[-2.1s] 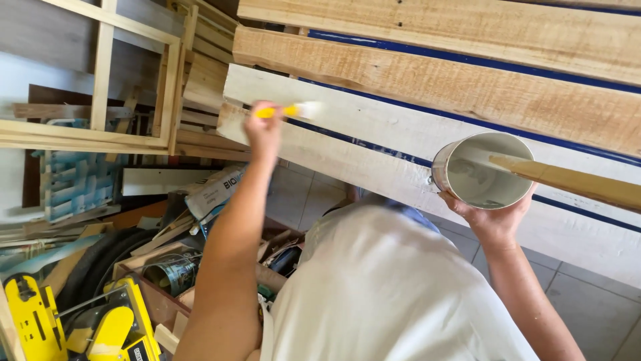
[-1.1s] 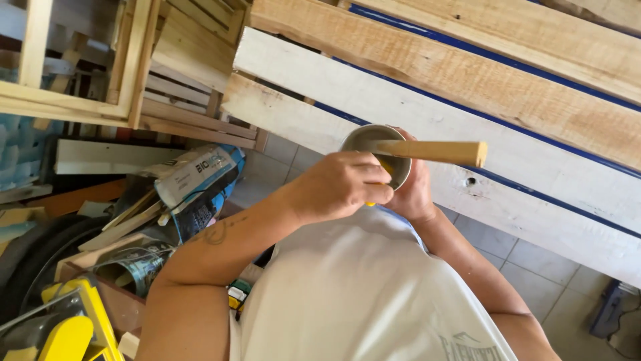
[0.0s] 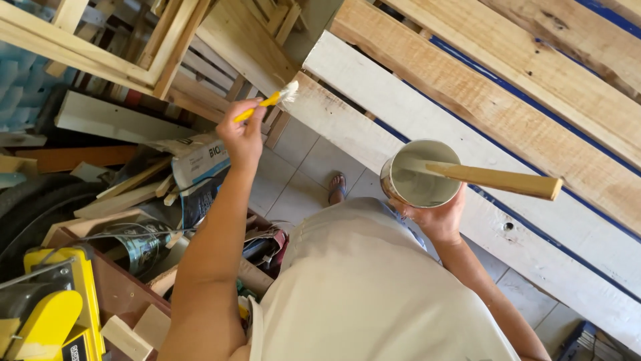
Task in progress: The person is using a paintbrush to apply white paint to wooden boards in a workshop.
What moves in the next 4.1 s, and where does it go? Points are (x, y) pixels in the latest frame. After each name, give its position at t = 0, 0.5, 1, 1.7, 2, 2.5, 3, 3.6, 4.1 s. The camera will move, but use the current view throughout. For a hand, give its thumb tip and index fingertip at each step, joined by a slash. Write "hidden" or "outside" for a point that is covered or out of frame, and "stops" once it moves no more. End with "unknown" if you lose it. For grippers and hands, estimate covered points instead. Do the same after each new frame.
yellow-handled paintbrush: (266, 102) (283, 85) (299, 121) (293, 76) (295, 77) (288, 81) (289, 87) (275, 112) (271, 117)
open can of white paint: (422, 174) (424, 170) (437, 165) (453, 170) (461, 176) (468, 179) (469, 178) (463, 178) (459, 178)
wooden stir stick: (483, 176) (488, 173) (503, 170) (519, 179) (529, 186) (536, 189) (536, 190) (532, 189) (527, 190)
left hand: (264, 104)/(259, 104) (286, 86)/(280, 85) (306, 122)/(300, 124) (306, 88)/(300, 90) (306, 88)/(303, 92) (290, 89)/(290, 95) (291, 93)/(289, 91) (273, 115)/(269, 115) (276, 126)/(273, 127)
right hand: (386, 202)/(441, 161) (391, 198)/(443, 157) (406, 193)/(453, 154) (411, 195)/(465, 158) (419, 202)/(473, 165) (425, 207)/(477, 169) (427, 212)/(477, 174) (422, 217)/(468, 176) (417, 219)/(459, 178)

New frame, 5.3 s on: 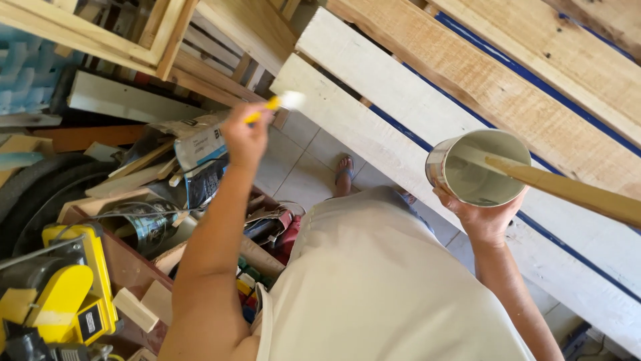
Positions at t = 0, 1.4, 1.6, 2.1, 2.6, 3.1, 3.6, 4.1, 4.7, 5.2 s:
yellow-handled paintbrush: (272, 105) (351, 120) (374, 163) (439, 215) (404, 202) (402, 212) (433, 228) (464, 252) (531, 306) (557, 252)
open can of white paint: (481, 168) (574, 227) (579, 231) (536, 289) (477, 280) (470, 269) (477, 274) (498, 293) (542, 323) (568, 339)
wooden stir stick: (556, 185) (637, 258) outside (605, 348) (524, 303) (504, 278) (514, 284) (540, 309) (591, 354) outside
left hand: (272, 112)/(270, 115) (355, 126)/(352, 129) (377, 172)/(374, 174) (427, 230)/(421, 235) (400, 222)/(398, 219) (397, 230)/(401, 222) (421, 241)/(421, 245) (454, 263)/(458, 270) (514, 311)/(519, 321) (550, 249)/(554, 253)
right hand: (433, 217)/(473, 174) (508, 266)/(551, 230) (512, 270)/(554, 235) (470, 308)/(516, 279) (445, 300)/(489, 268) (446, 286)/(483, 253) (451, 292)/(490, 258) (468, 308)/(517, 279) (506, 331)/(570, 318) (532, 346)/(602, 333)

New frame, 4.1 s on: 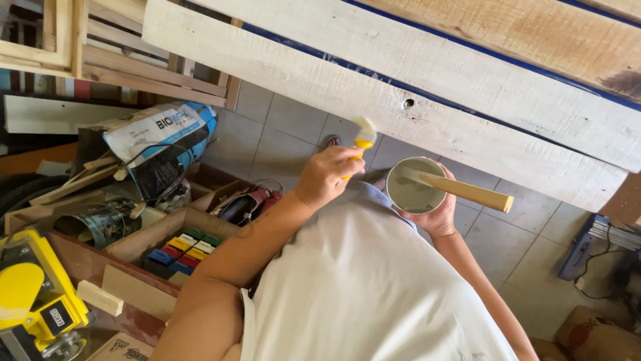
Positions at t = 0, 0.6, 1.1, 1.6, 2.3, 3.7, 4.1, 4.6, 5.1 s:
yellow-handled paintbrush: (361, 146) (437, 182) (437, 112) (523, 194) (475, 171) (516, 146) (509, 160) (486, 172) (421, 157)
open can of white paint: (417, 186) (468, 204) (495, 212) (493, 204) (475, 187) (602, 228) (614, 226) (630, 225) (619, 227)
wooden stir stick: (458, 189) (518, 220) (543, 230) (542, 222) (534, 201) outside outside outside outside
left hand: (356, 162)/(358, 167) (423, 193)/(427, 200) (431, 113)/(433, 114) (524, 205)/(522, 191) (481, 159)/(475, 158) (507, 154)/(510, 158) (503, 172)/(509, 177) (488, 185)/(485, 190) (417, 166)/(416, 165)
right hand: (391, 209)/(432, 165) (436, 222)/(494, 191) (462, 230)/(527, 197) (459, 224)/(527, 191) (432, 207)/(508, 183) (571, 256)/(631, 211) (580, 251)/outside (592, 251)/outside (585, 249)/outside

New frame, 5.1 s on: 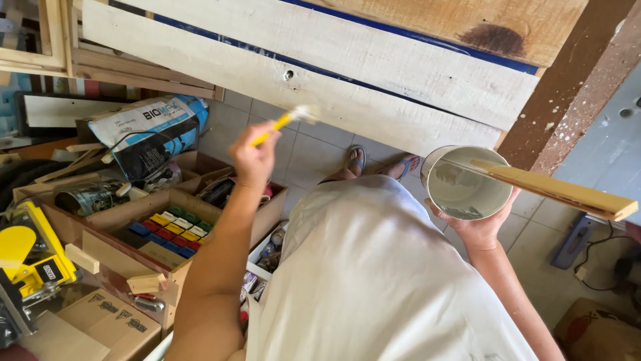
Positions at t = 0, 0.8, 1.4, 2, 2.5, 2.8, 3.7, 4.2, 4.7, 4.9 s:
yellow-handled paintbrush: (281, 122) (297, 125) (474, 158) (493, 131) (389, 111) (424, 157) (442, 172) (450, 178) (466, 55) (464, 12)
open can of white paint: (467, 183) (513, 253) (602, 199) (601, 141) (555, 138) (496, 147) (455, 169) (477, 170) (594, 129) (616, 131)
wooden stir stick: (546, 188) (604, 331) outside outside outside (585, 147) (461, 119) (515, 112) outside outside
left hand: (280, 131)/(276, 130) (309, 141)/(301, 137) (471, 160)/(466, 159) (491, 138)/(486, 138) (382, 116)/(373, 112) (405, 176)/(394, 154) (432, 183)/(440, 190) (455, 186)/(452, 180) (429, 33)/(423, 47) outside
right hand: (438, 206)/(503, 174) (454, 242)/(537, 255) (546, 210)/outside (542, 164)/outside (495, 168)/(582, 132) (455, 189)/(530, 126) (417, 189)/(490, 146) (427, 194)/(517, 155) (532, 159)/outside (557, 160)/outside

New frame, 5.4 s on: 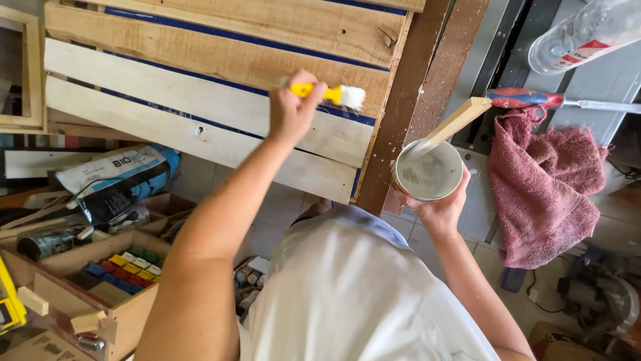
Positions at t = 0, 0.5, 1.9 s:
yellow-handled paintbrush: (327, 93) (333, 81) (344, 181)
open can of white paint: (428, 170) (434, 174) (439, 187)
wooden stir stick: (449, 126) (453, 133) (461, 161)
left hand: (318, 85)/(314, 91) (325, 69)/(321, 73) (333, 195)/(341, 196)
right hand: (404, 199)/(454, 160) (407, 196)/(460, 164) (404, 195)/(467, 187)

